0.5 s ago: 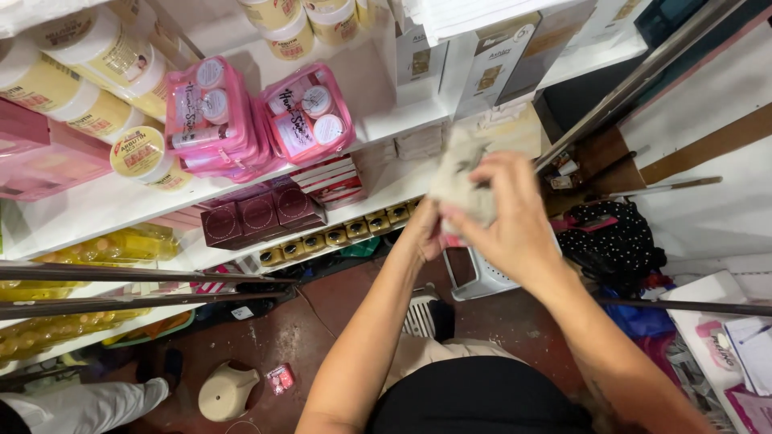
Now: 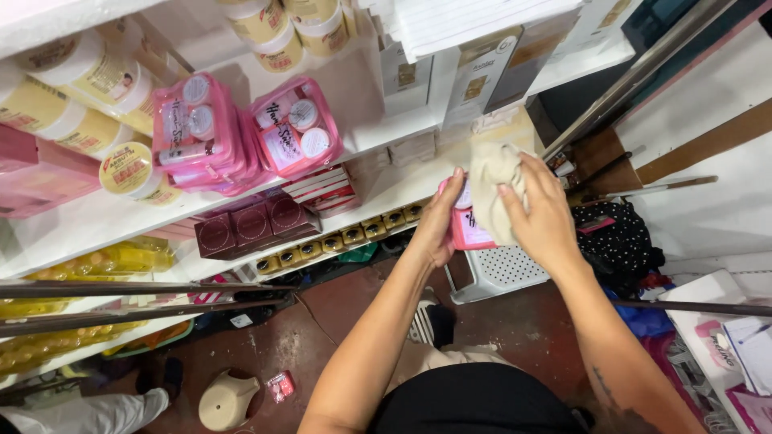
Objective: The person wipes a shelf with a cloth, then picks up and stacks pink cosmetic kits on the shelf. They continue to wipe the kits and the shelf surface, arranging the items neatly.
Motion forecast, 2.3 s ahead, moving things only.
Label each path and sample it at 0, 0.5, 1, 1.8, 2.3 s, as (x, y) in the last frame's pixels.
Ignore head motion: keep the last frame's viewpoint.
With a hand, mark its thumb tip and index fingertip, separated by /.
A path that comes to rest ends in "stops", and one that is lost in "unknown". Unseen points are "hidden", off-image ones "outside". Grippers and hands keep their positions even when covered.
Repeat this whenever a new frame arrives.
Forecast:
beige cleaning cloth: (495, 187) (494, 185) (489, 177) (521, 191) (519, 175)
pink cosmetic kit pouch: (473, 217) (524, 197) (480, 207) (473, 185) (462, 184)
left hand: (456, 174)/(472, 174) (475, 158)/(510, 174) (462, 159)/(488, 170) (447, 144)/(460, 153) (443, 173)/(419, 171)
right hand: (495, 196)/(507, 168) (478, 228)/(487, 195) (479, 191)/(498, 164) (537, 148)/(513, 156) (496, 174)/(506, 153)

